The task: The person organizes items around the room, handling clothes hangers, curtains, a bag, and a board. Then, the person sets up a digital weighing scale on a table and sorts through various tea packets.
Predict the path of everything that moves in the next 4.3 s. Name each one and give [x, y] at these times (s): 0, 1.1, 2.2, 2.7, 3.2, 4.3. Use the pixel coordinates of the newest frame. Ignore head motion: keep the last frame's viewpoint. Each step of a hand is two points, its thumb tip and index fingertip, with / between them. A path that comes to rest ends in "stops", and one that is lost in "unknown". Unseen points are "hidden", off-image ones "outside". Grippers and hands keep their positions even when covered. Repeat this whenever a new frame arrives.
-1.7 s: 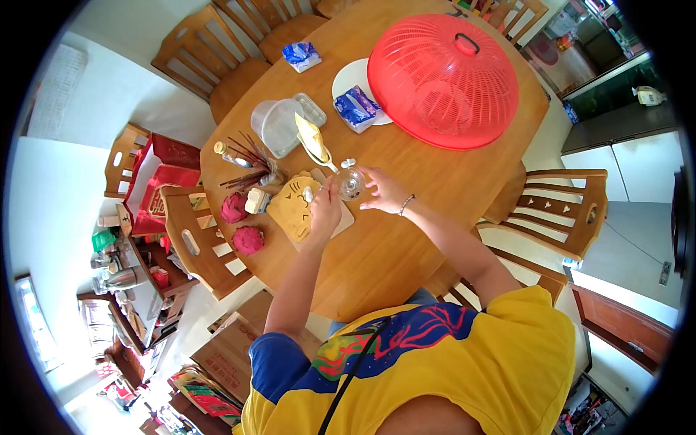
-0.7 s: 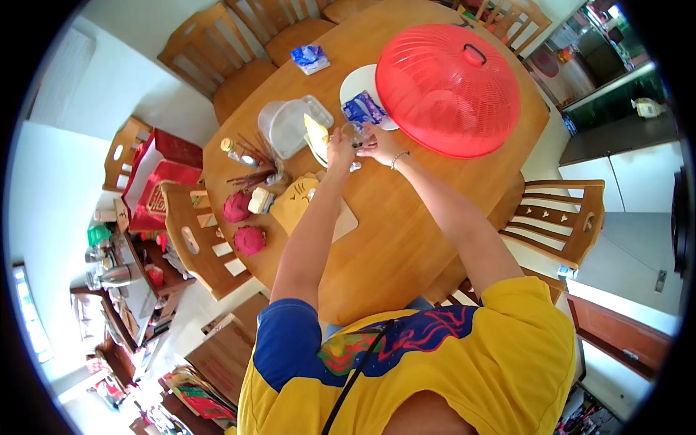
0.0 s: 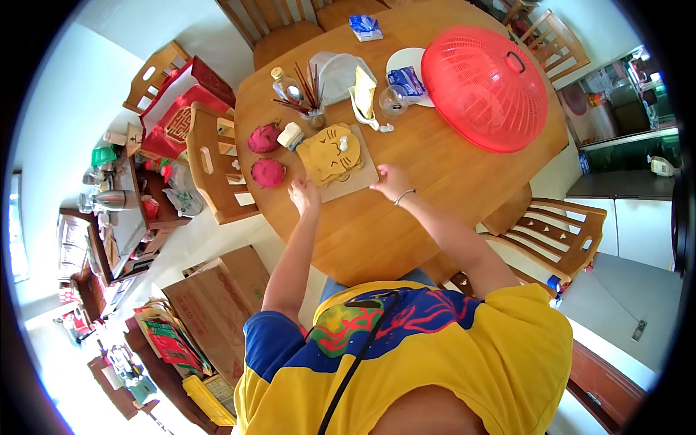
thin beige board: [344, 171] [351, 157] [346, 157] [346, 157] [348, 154] [351, 154]
pink dragon fruit: [264, 138] [264, 138] [264, 138] [264, 138] [270, 129] [273, 114]
left hand: [307, 176]/[303, 174] [328, 172]/[330, 177] [269, 153]/[252, 164] [272, 155]/[244, 165] [271, 140]/[263, 118] [268, 130]/[272, 97]
right hand: [374, 185]/[381, 169] [383, 161]/[383, 148] [350, 184]/[352, 173] [341, 185]/[343, 173] [342, 181]/[344, 173] [342, 177]/[345, 173]

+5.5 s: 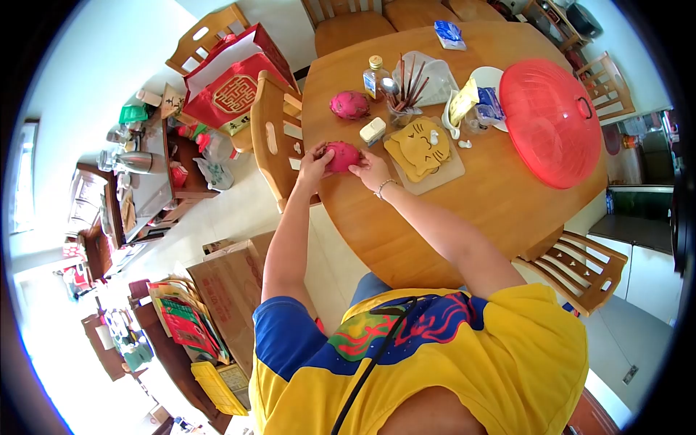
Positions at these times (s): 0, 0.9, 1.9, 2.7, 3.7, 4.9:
pink dragon fruit: [341, 157] [338, 132] stops
left hand: [330, 148]/[326, 141] [328, 129]/[321, 129] [333, 264]/[323, 259] [254, 399]/[256, 391] [230, 410]/[233, 405] [230, 409]/[231, 404]
right hand: [348, 165]/[356, 151] [352, 145]/[352, 153] [347, 258]/[349, 264] [249, 380]/[252, 378] [201, 368]/[205, 361] [203, 371]/[207, 355]

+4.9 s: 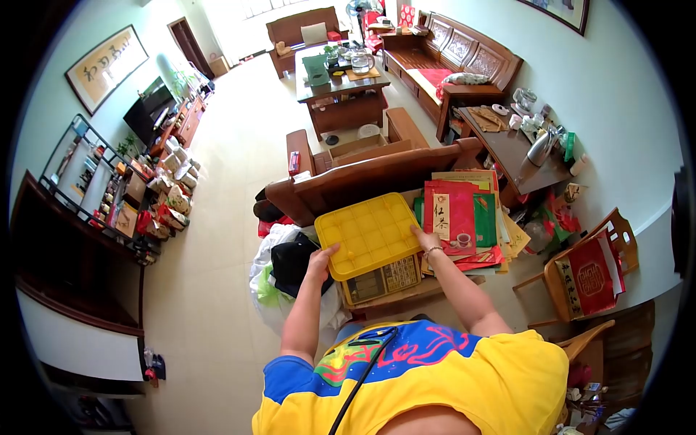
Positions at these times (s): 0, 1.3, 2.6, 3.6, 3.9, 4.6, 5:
yellow digital weighing scale: [377, 268] [369, 270] [463, 404] outside outside outside outside
yellow plastic scale tray: [369, 235] [363, 236] [482, 351] outside outside stops
left hand: [336, 244]/[339, 244] [332, 246]/[336, 244] [449, 336]/[451, 327] outside outside stops
right hand: [411, 227]/[425, 237] [403, 230]/[401, 230] [509, 375]/[505, 369] outside outside outside outside

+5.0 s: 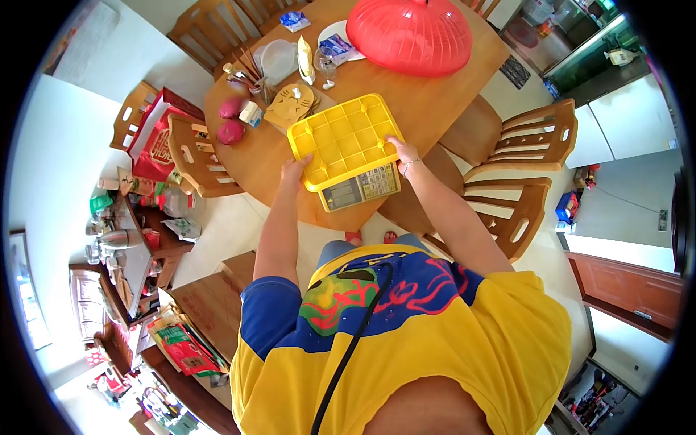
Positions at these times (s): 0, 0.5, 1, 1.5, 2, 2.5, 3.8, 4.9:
yellow plastic scale tray: [346, 140] [344, 142] [344, 143] [339, 121] [339, 113] [338, 127] [343, 141] [345, 142]
left hand: [311, 156]/[310, 154] [308, 156]/[300, 159] [303, 161]/[299, 160] [292, 144]/[286, 138] [285, 141]/[280, 133] [261, 149]/[276, 144] [297, 179]/[291, 169] [304, 179]/[299, 168]
right hand: [386, 137]/[385, 140] [387, 142]/[389, 149] [389, 139]/[394, 141] [391, 125]/[391, 120] [401, 121]/[401, 110] [402, 119]/[405, 106] [399, 141]/[397, 134] [398, 142]/[396, 136]

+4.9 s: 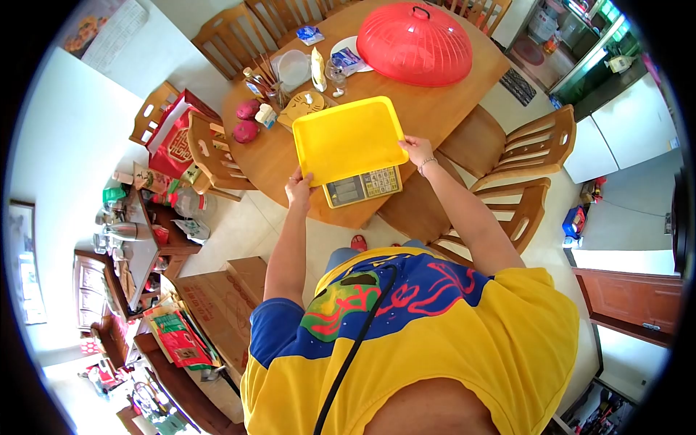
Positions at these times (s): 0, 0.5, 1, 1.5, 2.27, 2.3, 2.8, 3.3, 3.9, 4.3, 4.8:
left hand: [311, 173]/[306, 163] [306, 170]/[299, 161] [306, 166]/[299, 156] [303, 166]/[297, 156] [305, 168]/[300, 157] [305, 168]/[300, 157] [306, 169]/[300, 157] [306, 169]/[299, 161] [329, 171]/[321, 159] [326, 201]/[301, 192] [329, 190]/[331, 192]
right hand: [399, 142]/[398, 137] [400, 141]/[401, 136] [403, 141]/[405, 130] [402, 142]/[403, 130] [401, 142]/[403, 131] [401, 142]/[402, 131] [400, 141]/[403, 130] [400, 140]/[400, 142] [409, 147]/[400, 159] [401, 164]/[395, 166] [400, 163]/[395, 167]

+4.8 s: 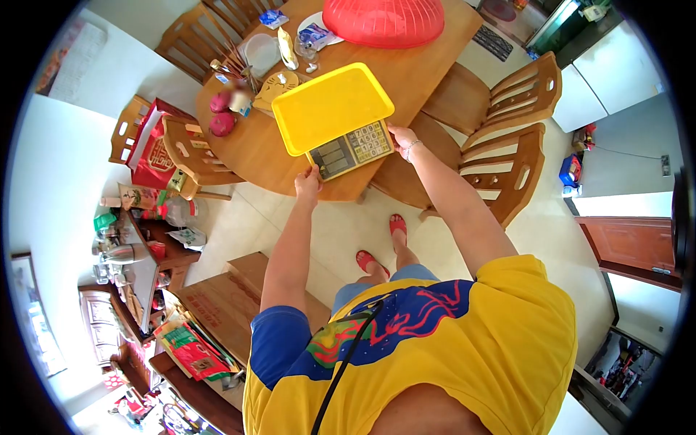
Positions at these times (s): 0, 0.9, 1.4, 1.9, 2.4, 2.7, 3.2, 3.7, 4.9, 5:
left hand: [317, 164]/[319, 166] [314, 161]/[318, 166] [316, 165]/[317, 168] [314, 167]/[313, 170] [316, 183]/[313, 181] [320, 192]/[315, 182] [317, 199]/[314, 181] [317, 201]/[315, 182] [322, 197]/[315, 182] [324, 197]/[315, 183]
right hand: [386, 125]/[382, 130] [379, 115]/[372, 118] [383, 123]/[380, 128] [383, 130]/[382, 129] [384, 142]/[382, 139] [383, 149]/[381, 138] [382, 157]/[381, 138] stops

